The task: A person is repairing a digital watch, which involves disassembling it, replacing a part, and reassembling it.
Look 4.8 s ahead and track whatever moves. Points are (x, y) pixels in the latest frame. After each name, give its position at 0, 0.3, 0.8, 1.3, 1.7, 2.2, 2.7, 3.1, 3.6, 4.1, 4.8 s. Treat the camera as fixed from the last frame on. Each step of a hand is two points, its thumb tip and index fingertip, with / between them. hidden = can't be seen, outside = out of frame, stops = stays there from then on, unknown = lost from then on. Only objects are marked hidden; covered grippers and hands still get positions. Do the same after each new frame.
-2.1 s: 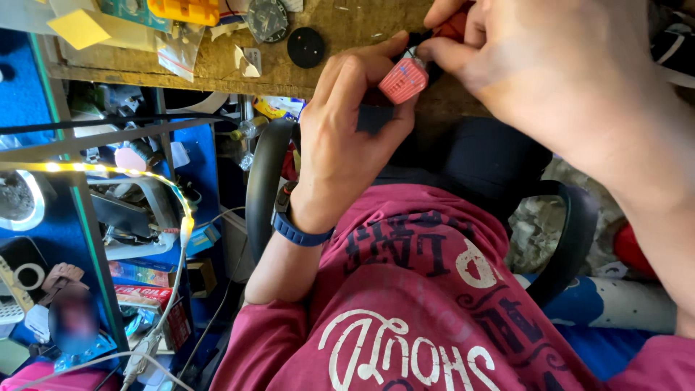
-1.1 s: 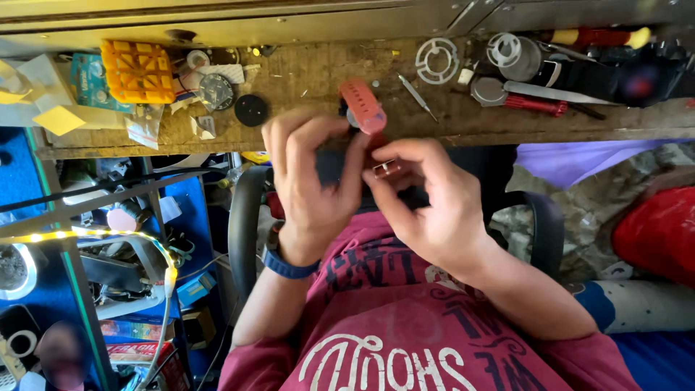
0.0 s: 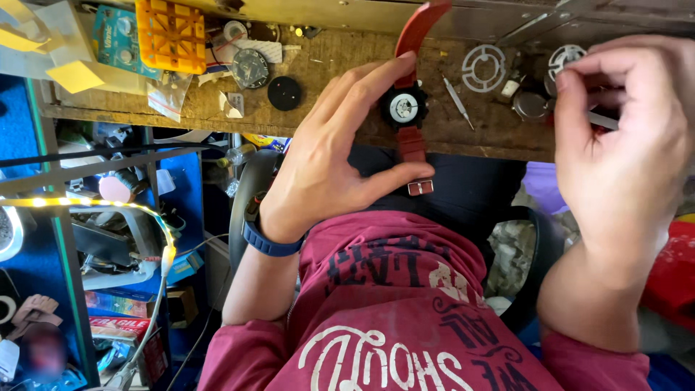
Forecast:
black watch with red strap: (404, 106) (400, 109) (398, 108) (400, 108) (400, 107) (402, 110) (411, 109) (412, 118) (409, 176) (348, 154) (367, 136)
small white plastic spacer ring: (566, 62) (431, 100) (401, 108) (403, 108) (404, 107) (405, 110) (411, 110) (411, 119) (379, 138) (351, 155) (369, 137)
left hand: (435, 171)/(407, 63) (434, 174)/(404, 60) (434, 174)/(396, 53) (436, 174)/(399, 54) (438, 175)/(399, 56) (442, 177)/(402, 59) (443, 175)/(406, 63) (423, 178)/(397, 107) (390, 182)/(394, 158) (324, 153)/(324, 157) (357, 148)/(338, 86)
right hand: (577, 69)/(585, 75) (444, 110)/(440, 93) (407, 109)/(412, 85) (414, 119)/(414, 101) (413, 117)/(422, 100) (419, 122)/(429, 100) (452, 98)/(450, 83) (408, 131)/(425, 108) (406, 190)/(420, 169) (574, 108)/(574, 96) (553, 94)/(559, 95)

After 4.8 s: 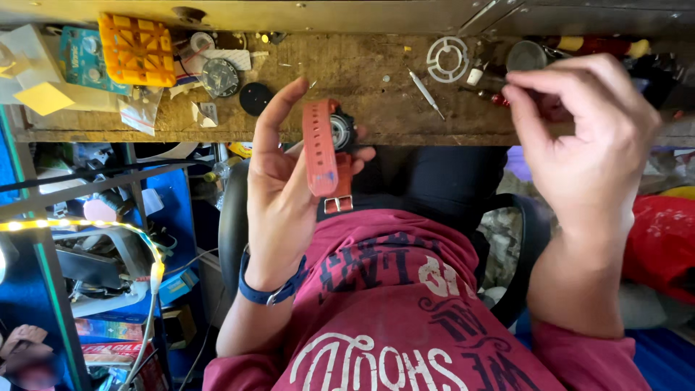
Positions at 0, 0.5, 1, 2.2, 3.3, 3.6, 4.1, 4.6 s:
black watch with red strap: (337, 131) (350, 138) (362, 133) (392, 143) (392, 148) (398, 148) stops
small white plastic spacer ring: (338, 131) (351, 138) (362, 133) hidden (393, 147) (399, 148) hidden hidden
round metal watch case back: (496, 78) (503, 82) (440, 105) (397, 143) (463, 134) (424, 160) (405, 155) (400, 150)
left hand: (326, 142)/(305, 85) (331, 148)/(323, 118) (367, 161)/(356, 109) (404, 177)/(385, 131) (400, 186)/(385, 131) (409, 191)/(391, 134) (415, 189)/(398, 135) (412, 190)/(392, 131)
right hand: (512, 76)/(516, 77) (521, 83)/(533, 76) (453, 110)/(472, 100) (406, 162)/(431, 116) (481, 135)/(496, 100) (460, 142)/(476, 99) (426, 143)/(458, 106) (414, 146)/(459, 81)

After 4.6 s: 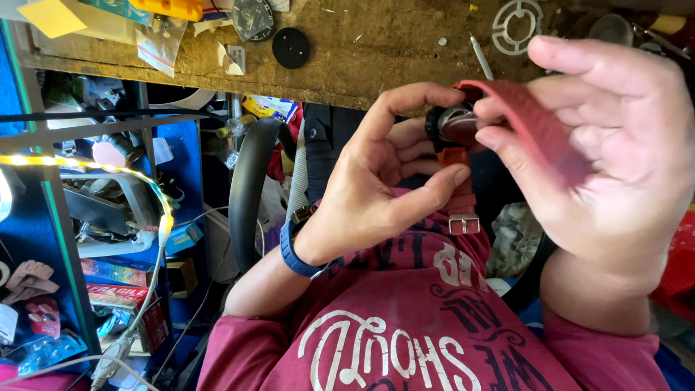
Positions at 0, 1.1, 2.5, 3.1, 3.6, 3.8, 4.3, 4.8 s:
black watch with red strap: (453, 126) (448, 127) (434, 133) (440, 136) (436, 138) (431, 128) (454, 144) (456, 157)
round metal watch case back: (460, 127) (452, 131) (436, 137) (444, 140) (439, 141) (435, 130) (463, 151) (465, 163)
left hand: (462, 176)/(450, 104) (455, 151)/(439, 105) (443, 155)/(435, 120) (456, 150)/(458, 120) (457, 149)/(449, 135) (451, 140)/(446, 121) (443, 165)/(457, 120) (445, 179)/(457, 138)
right hand: (472, 124)/(551, 50) (449, 125)/(563, 24) (435, 131)/(450, 97) (457, 105)/(463, 103) (450, 117)/(454, 111) (459, 134)/(450, 94) (476, 128)/(476, 101) (481, 142)/(487, 117)

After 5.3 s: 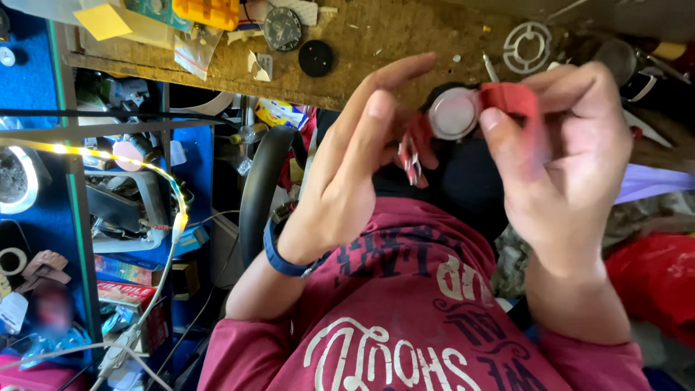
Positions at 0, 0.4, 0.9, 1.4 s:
black watch with red strap: (454, 113) (472, 112) (481, 125) (471, 143)
round metal watch case back: (453, 114) (471, 114) (481, 128) hidden
left hand: (380, 98)/(432, 62) (437, 143)/(437, 74) (431, 147)/(450, 93) (435, 146)/(441, 115)
right hand: (491, 107)/(535, 109) (500, 135)/(544, 138) (503, 151)/(534, 113) (511, 134)/(467, 128)

